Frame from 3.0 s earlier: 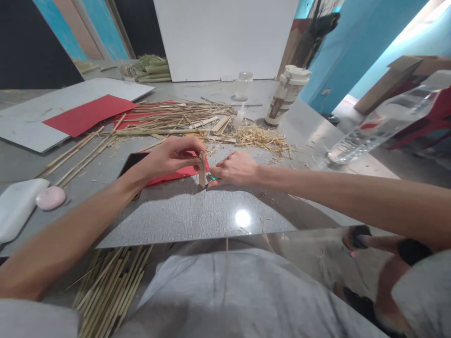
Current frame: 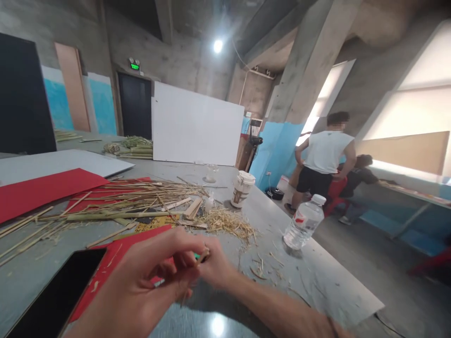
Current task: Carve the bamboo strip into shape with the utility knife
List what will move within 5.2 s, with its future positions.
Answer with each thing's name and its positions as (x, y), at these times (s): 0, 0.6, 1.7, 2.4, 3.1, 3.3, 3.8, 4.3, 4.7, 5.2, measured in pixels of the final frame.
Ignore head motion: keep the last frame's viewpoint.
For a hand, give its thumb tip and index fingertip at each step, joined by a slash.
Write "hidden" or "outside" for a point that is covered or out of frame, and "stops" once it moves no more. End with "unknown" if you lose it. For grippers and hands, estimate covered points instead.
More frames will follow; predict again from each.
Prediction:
flat pointed bamboo strip: hidden (187, 263) (190, 264) (189, 265) (185, 266) (185, 275) (183, 285) (186, 279) (177, 273) (178, 273)
green and black utility knife: (201, 256) (201, 250) (204, 249) (203, 251) (206, 264) (206, 270) (206, 276) (206, 273) (202, 264) (201, 260)
thin bamboo sliver: hidden (165, 210) (164, 227) hidden hidden hidden hidden hidden hidden hidden
left hand: (198, 268)/(201, 260) (174, 207)/(170, 195) (178, 218)/(180, 205) (157, 222)/(164, 220) (180, 246)/(181, 240) (182, 252)/(184, 248) (178, 272)/(186, 268) (182, 262)/(178, 258) (176, 260)/(179, 264) (182, 262)/(184, 270)
right hand: (183, 263)/(196, 260) (188, 262)/(200, 259) (191, 260)/(203, 259) (190, 262)/(199, 263) (189, 280)/(201, 274) (188, 295)/(202, 281) (192, 307)/(203, 291) (192, 310)/(202, 288) (190, 270)/(196, 277) (198, 245)/(208, 267)

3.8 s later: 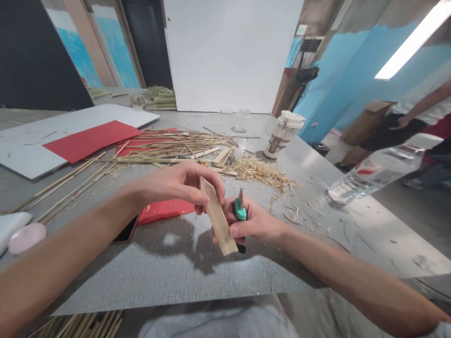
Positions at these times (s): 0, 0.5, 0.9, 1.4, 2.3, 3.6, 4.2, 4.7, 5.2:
flat pointed bamboo strip: (218, 216) (220, 212) (211, 206) stops
green and black utility knife: (240, 212) (240, 210) (235, 203) (233, 201) (230, 198) (226, 205) (222, 208) (220, 213) (220, 215)
left hand: (212, 204)/(220, 203) (215, 196)/(211, 193) (209, 195)/(212, 199) (215, 199)/(217, 205) (214, 200)/(207, 206) (216, 201)/(210, 207) (217, 203)/(209, 209) (214, 204)/(211, 208) (212, 202)/(210, 205)
right hand: (228, 234)/(236, 224) (228, 236)/(235, 222) (224, 206)/(229, 213) (230, 187)/(240, 207) (234, 186)/(230, 202) (225, 192)/(234, 207) (220, 196)/(232, 210) (217, 200)/(230, 212) (215, 201)/(232, 214)

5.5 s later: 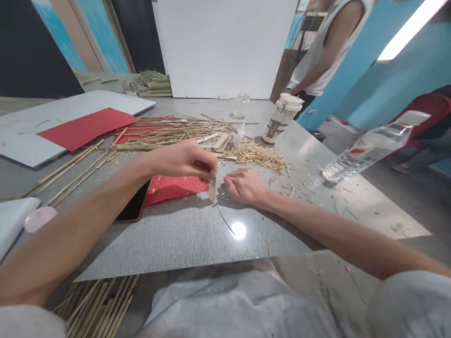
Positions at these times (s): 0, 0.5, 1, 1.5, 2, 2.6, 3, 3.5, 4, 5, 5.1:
green and black utility knife: (224, 191) (228, 181) (225, 182) (213, 196) (221, 180) (221, 180) (221, 180) (217, 188) (214, 192) (221, 182) (222, 180)
right hand: (225, 179)/(233, 192) (229, 167)/(232, 184) (226, 169)/(229, 184) (211, 183)/(224, 193) (224, 167)/(226, 183) (223, 166)/(227, 183) (221, 166)/(226, 184) (215, 175)/(224, 189) (213, 180)/(224, 192) (222, 171)/(228, 185) (223, 167)/(228, 182)

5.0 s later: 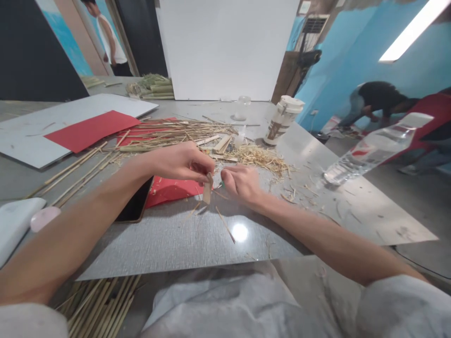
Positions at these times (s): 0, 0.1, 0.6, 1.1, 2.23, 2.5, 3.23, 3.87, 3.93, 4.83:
flat pointed bamboo strip: (208, 190) (208, 189) (207, 190) (209, 191) (206, 171) (212, 173) (211, 180) (212, 179) (213, 179) (200, 200)
green and black utility knife: (221, 184) (222, 182) (222, 181) (221, 183) (233, 175) (228, 190) (231, 192) (232, 192) (232, 193) (224, 209)
left hand: (210, 182)/(210, 186) (211, 182)/(209, 187) (211, 183)/(209, 189) (212, 182)/(208, 188) (206, 164)/(202, 164) (211, 165)/(206, 164) unknown
right hand: (223, 173)/(228, 187) (223, 169)/(229, 184) (224, 168)/(228, 185) (219, 174)/(225, 189) (224, 178)/(227, 180) (219, 191)/(227, 194) (222, 197)/(236, 198) (220, 196)/(236, 199) (219, 196)/(235, 199) (215, 215)/(224, 215)

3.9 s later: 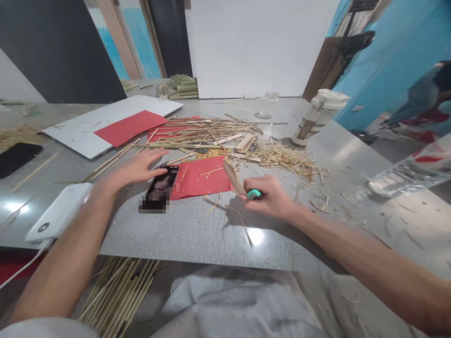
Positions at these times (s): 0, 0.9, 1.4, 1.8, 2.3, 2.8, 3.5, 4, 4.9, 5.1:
flat pointed bamboo strip: (235, 178) (222, 199) (216, 209) (217, 202) (216, 201) (216, 201) (218, 200) (216, 202) (212, 204) (212, 204)
green and black utility knife: (254, 194) (244, 210) (249, 213) (255, 207) (253, 208) (251, 211) stops
left hand: (168, 170)/(170, 152) (211, 216)/(222, 190) (217, 218)/(216, 206) (213, 207)/(204, 192) (212, 207)/(205, 191) (210, 201)/(205, 194) (211, 197)/(207, 194) (210, 201)/(212, 197) (211, 213)/(212, 200) (211, 211)/(211, 199)
right hand: (241, 197)/(258, 201) (235, 215)/(244, 217) (238, 227)/(248, 226) (240, 227)/(248, 221) (238, 227)/(247, 221) (236, 227)/(252, 221) (237, 231)/(250, 222) (238, 224)/(248, 223) (236, 224)/(243, 222) (235, 224)/(243, 222)

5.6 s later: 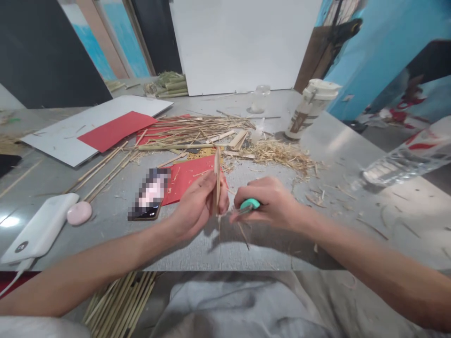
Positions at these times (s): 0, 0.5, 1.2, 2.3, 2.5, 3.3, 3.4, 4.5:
flat pointed bamboo strip: (217, 181) (233, 202) (218, 175) (228, 187) (225, 182) (224, 180) (227, 186) (222, 185)
green and black utility knife: (249, 205) (251, 173) (236, 184) (255, 172) (244, 186) (241, 187) (248, 173) (243, 179)
left hand: (221, 172)/(223, 189) (236, 198)/(239, 208) (225, 186)/(227, 195) (228, 195)/(227, 214) (226, 194)/(222, 212) (225, 194)/(219, 214) (227, 196)/(225, 214) (224, 193)/(217, 213)
right hand: (227, 219)/(241, 212) (239, 178)/(241, 179) (235, 190)/(233, 187) (247, 179)/(249, 170) (239, 193)/(240, 182) (238, 193)/(239, 183) (241, 184)/(244, 176) (238, 187)/(244, 182)

